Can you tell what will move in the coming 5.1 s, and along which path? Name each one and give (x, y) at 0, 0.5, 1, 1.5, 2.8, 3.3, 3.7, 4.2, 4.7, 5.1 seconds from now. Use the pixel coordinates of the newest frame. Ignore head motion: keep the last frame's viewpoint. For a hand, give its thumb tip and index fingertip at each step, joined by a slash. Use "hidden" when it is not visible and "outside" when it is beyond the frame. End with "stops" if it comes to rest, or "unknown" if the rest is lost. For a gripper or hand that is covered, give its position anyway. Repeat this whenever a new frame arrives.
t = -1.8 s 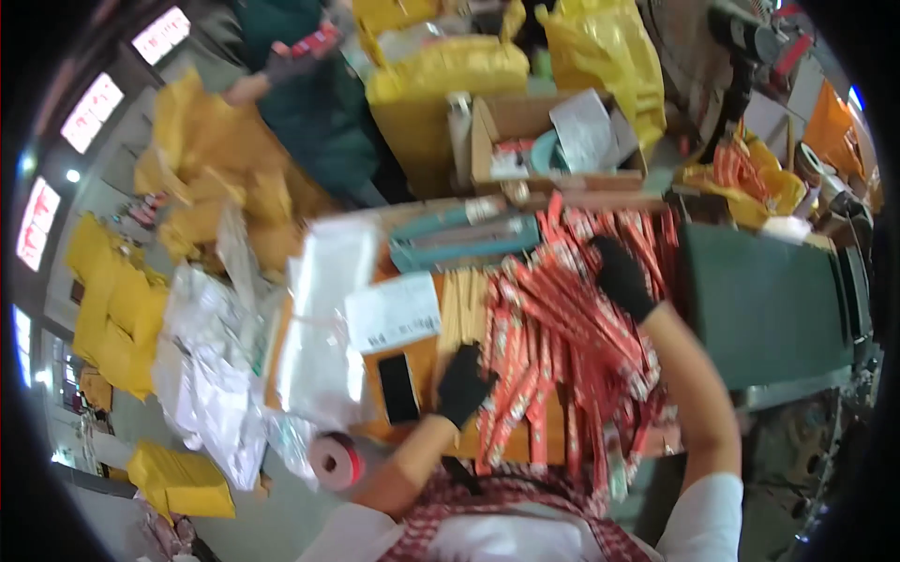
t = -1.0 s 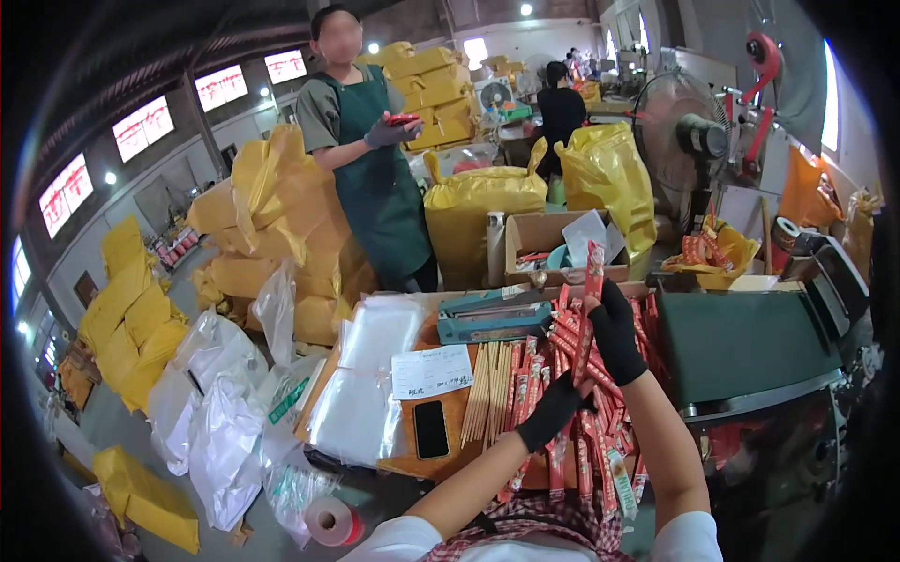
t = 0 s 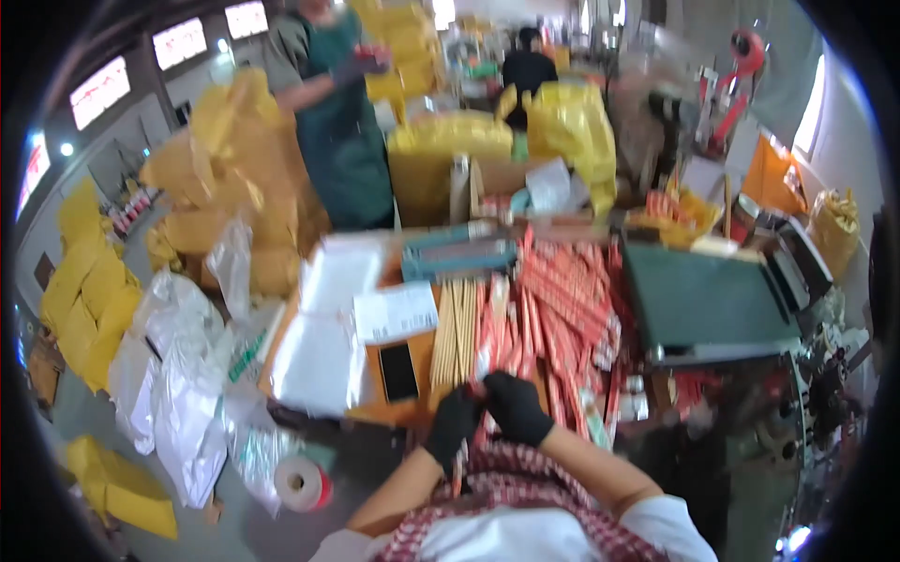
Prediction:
red chopstick wrapper: (480, 377) (475, 349) (472, 349) (472, 380) (419, 353) (420, 321) (423, 333) (426, 348) (430, 362) (438, 367)
pair of bamboo chopsticks: hidden (489, 305) (487, 314) (499, 323) (465, 329) hidden hidden hidden hidden hidden
red chopstick wrapper: hidden hidden hidden hidden hidden (535, 251) (505, 341) (496, 367) (462, 372) (481, 355)
left hand: (478, 402)/(477, 400) (468, 383)/(472, 391) (461, 389)/(471, 400) (460, 411)/(464, 419) (426, 379)/(426, 385) (448, 348)/(449, 356) (486, 388)/(483, 388) (477, 400)/(479, 399) (454, 386)/(469, 392) (451, 399)/(452, 417)
right hand: (491, 390)/(493, 381) (502, 347)/(498, 343) (500, 302)/(494, 311) (510, 303)/(501, 311) (477, 299)/(479, 297) (536, 275)/(543, 269) (536, 288)/(537, 296) (527, 314)/(529, 313) (462, 404)/(468, 396) (507, 322)/(495, 315)

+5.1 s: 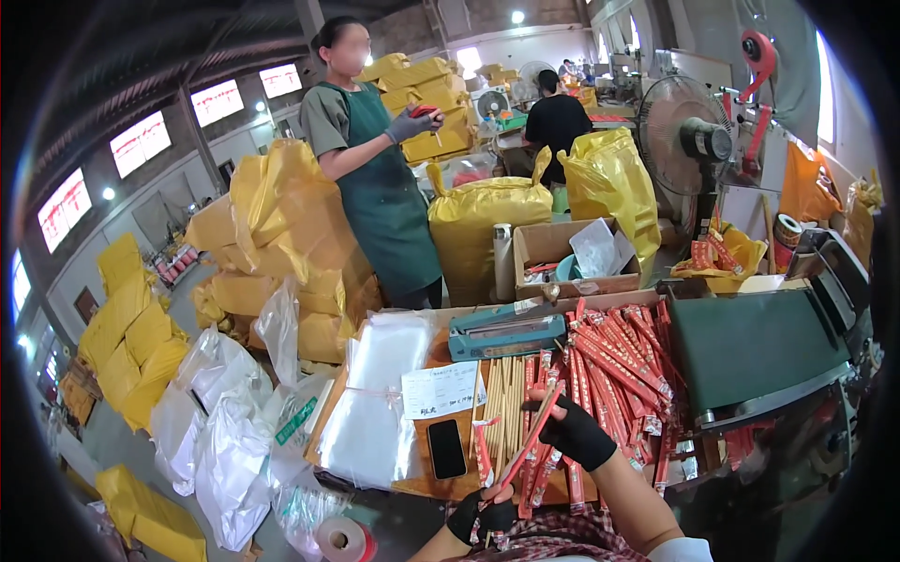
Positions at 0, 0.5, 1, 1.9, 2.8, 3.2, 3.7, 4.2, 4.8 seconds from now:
red chopstick wrapper: (482, 454) (466, 449) (466, 486) (429, 449) (366, 384) (385, 374) (402, 368) (331, 402) (426, 427)
red chopstick wrapper: (526, 443) (505, 464) (495, 488) (457, 448) (385, 382) (409, 373) hidden hidden (444, 427)
red chopstick wrapper: hidden hidden hidden (589, 333) (452, 452) (452, 431) (465, 431) (403, 449) (465, 482)
pair of bamboo chopsticks: hidden hidden hidden hidden hidden hidden (490, 474) (447, 486) hidden
left hand: (495, 484)/(495, 501) (498, 479)/(505, 487) (481, 509)/(479, 517) (473, 469)/(481, 467) (405, 395)/(410, 405) (425, 389)/(430, 394) (436, 384)/(443, 391) (375, 405)/(382, 415) (468, 441)/(464, 430)
right hand: (551, 409)/(540, 401) (522, 462)/(523, 452) (558, 347)/(557, 358) (594, 365)/(600, 359) (525, 517)/(525, 509) (480, 466)/(483, 453) (521, 417)/(523, 422) (480, 512)/(486, 520) (553, 408)/(565, 405)

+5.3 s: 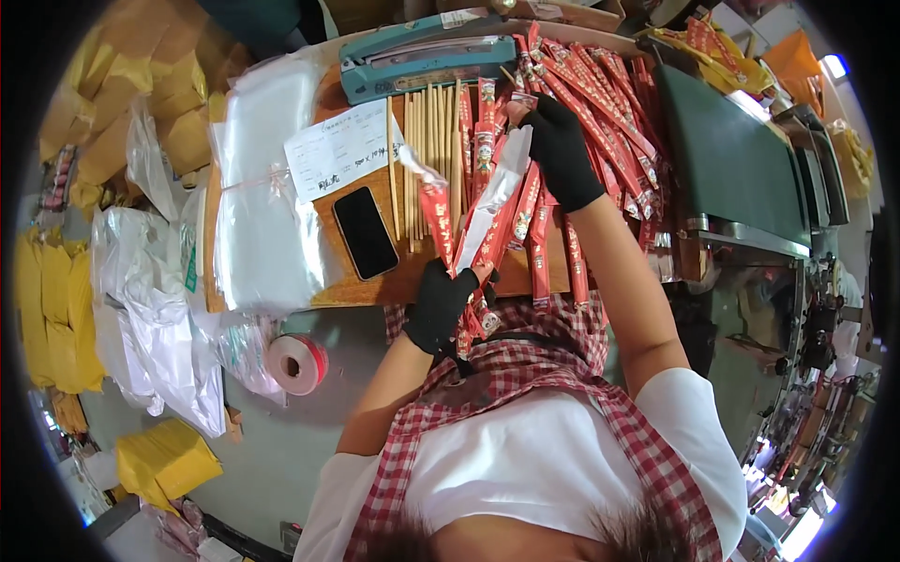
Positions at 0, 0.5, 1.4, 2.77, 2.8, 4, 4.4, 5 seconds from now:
red chopstick wrapper: (437, 222) (405, 236) (405, 225) (447, 266) (460, 266) (371, 267) (299, 310) (371, 245)
red chopstick wrapper: (495, 204) (448, 242) (463, 236) (502, 240) (508, 238) (445, 290) (355, 299) (432, 269)
pair of bamboo chopsticks: hidden hidden (475, 154) (455, 172) (455, 172) (455, 172) hidden hidden
red chopstick wrapper: hidden hidden hidden hidden hidden (483, 202) (480, 209) (478, 220)
left hand: (483, 266)/(486, 261) (465, 267)/(470, 266) (454, 260)/(471, 257) (479, 314)/(483, 312) (481, 315)/(485, 312) (428, 305)/(423, 277) (359, 328)/(356, 306) (409, 287)/(427, 267)
right hand: (514, 109)/(505, 107) (468, 253)/(470, 245) (473, 176)/(467, 184) (508, 233)/(506, 228) (511, 221)/(511, 219) (506, 134)/(505, 148) (457, 204)/(453, 191) (491, 174)/(489, 159)

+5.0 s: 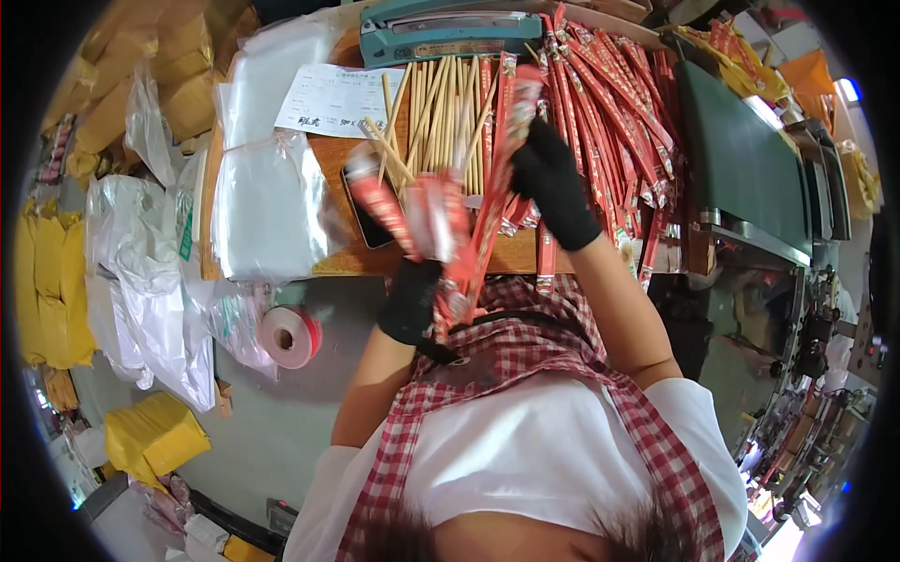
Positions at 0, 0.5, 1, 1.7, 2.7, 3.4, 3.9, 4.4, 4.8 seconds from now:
red chopstick wrapper: (382, 211) (385, 271) (339, 285) (354, 268) (283, 304) (419, 106) (788, 39) (762, 64) (749, 52)
red chopstick wrapper: (444, 239) (452, 304) hidden hidden hidden hidden hidden hidden hidden
red chopstick wrapper: (499, 190) (456, 255) (388, 250) (414, 257) (327, 286) (457, 121) hidden hidden hidden
left hand: (420, 256)/(439, 237) (428, 304)/(427, 286) (406, 302)/(408, 292) (416, 318)/(433, 318) (352, 309)/(349, 323) (447, 162)/(455, 148) (671, 63)/(666, 61) (487, 179)/(478, 175) (560, 142)/(528, 126)
right hand: (514, 145)/(512, 130) (472, 216)/(480, 215) (431, 334)/(425, 311) (421, 211)/(429, 205) (415, 108)/(413, 94) (470, 202)/(477, 162) (741, 55)/(745, 53) (783, 69)/(791, 72) (646, 89)/(641, 67)

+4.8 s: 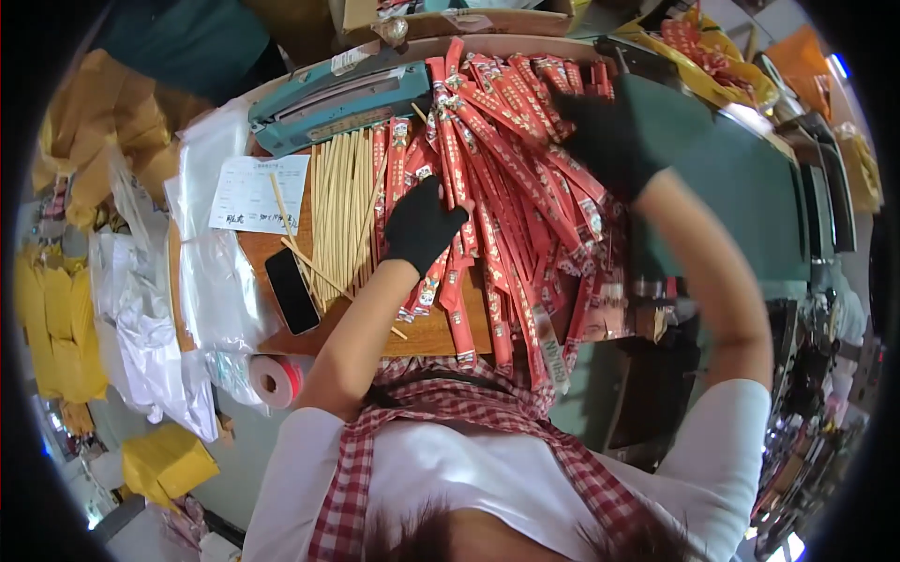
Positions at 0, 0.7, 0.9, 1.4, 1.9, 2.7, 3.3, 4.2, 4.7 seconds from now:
red chopstick wrapper: (429, 274) (340, 260) (348, 317) (293, 299) (225, 232) (322, 197) (321, 268) (199, 227) (330, 197)
pair of bamboo chopsticks: hidden hidden hidden hidden (293, 295) (387, 194) hidden hidden hidden
red chopstick wrapper: hidden hidden hidden (372, 240) (372, 240) (411, 195) (347, 256) (234, 236) hidden
pair of bamboo chopsticks: hidden hidden hidden hidden hidden hidden hidden (341, 274) (397, 271)
red chopstick wrapper: hidden hidden hidden hidden hidden hidden hidden (397, 228) (406, 202)
left hand: (475, 209)/(442, 193) (317, 243)/(332, 244) (321, 258)/(335, 273) (242, 227)/(261, 251) (198, 210)/(207, 220) (326, 220)/(318, 219) (312, 190)/(320, 201) (201, 218)/(211, 234) (343, 211)/(342, 199)
right hand: (575, 131)/(572, 100) (399, 319)/(403, 308) (364, 341)/(372, 336) (323, 344)/(345, 342) (401, 337)/(394, 323) (407, 226)/(425, 217) (350, 265)/(354, 269) (364, 333)/(386, 336) (406, 169)/(424, 168)

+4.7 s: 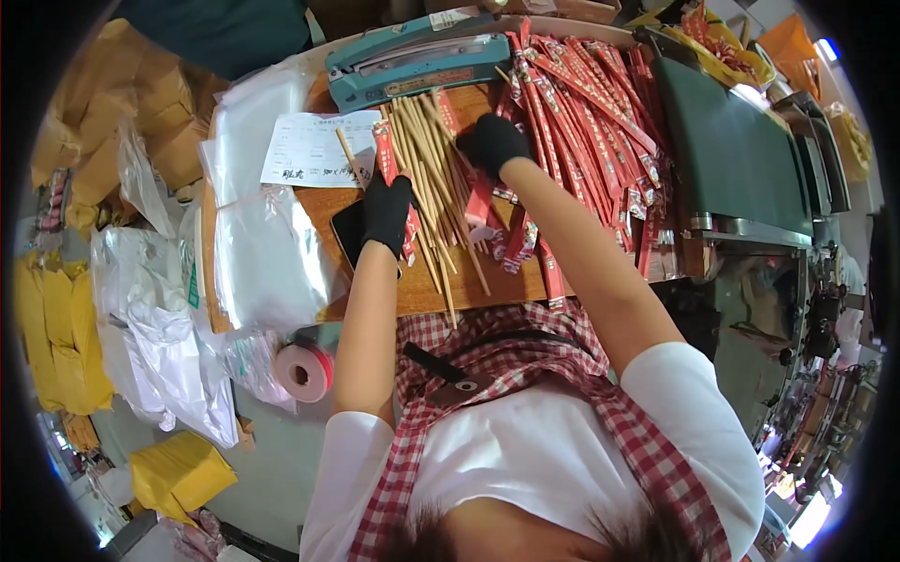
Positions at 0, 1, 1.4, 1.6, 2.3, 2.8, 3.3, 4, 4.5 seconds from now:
red chopstick wrapper: (388, 162) (367, 122) (247, 137) (234, 159) (239, 289) (458, 259) (347, 235) (303, 244) (189, 241)
red chopstick wrapper: (471, 162) (456, 228) (321, 165) (308, 175) (275, 292) (321, 257) (368, 224) hidden hidden
pair of bamboo chopsticks: hidden hidden (397, 215) (403, 222) (462, 217) hidden hidden hidden hidden
red chopstick wrapper: hidden hidden hidden hidden hidden hidden (526, 211) (395, 270) (279, 229)
left hand: (405, 173)/(398, 165) (419, 142)/(419, 149) (290, 135)/(289, 136) (280, 149)/(284, 153) (251, 270)/(260, 277) (497, 307)/(475, 258) (400, 271)/(400, 266) (384, 245)/(388, 250) (245, 211)/(247, 212)
right hand: (464, 134)/(478, 135) (457, 233)/(467, 229) (498, 297)/(497, 286) (486, 245)/(486, 228) (465, 257)/(461, 275) (466, 263)/(455, 266) (529, 159)/(539, 140) (450, 318)/(455, 307) (489, 266)/(483, 265)

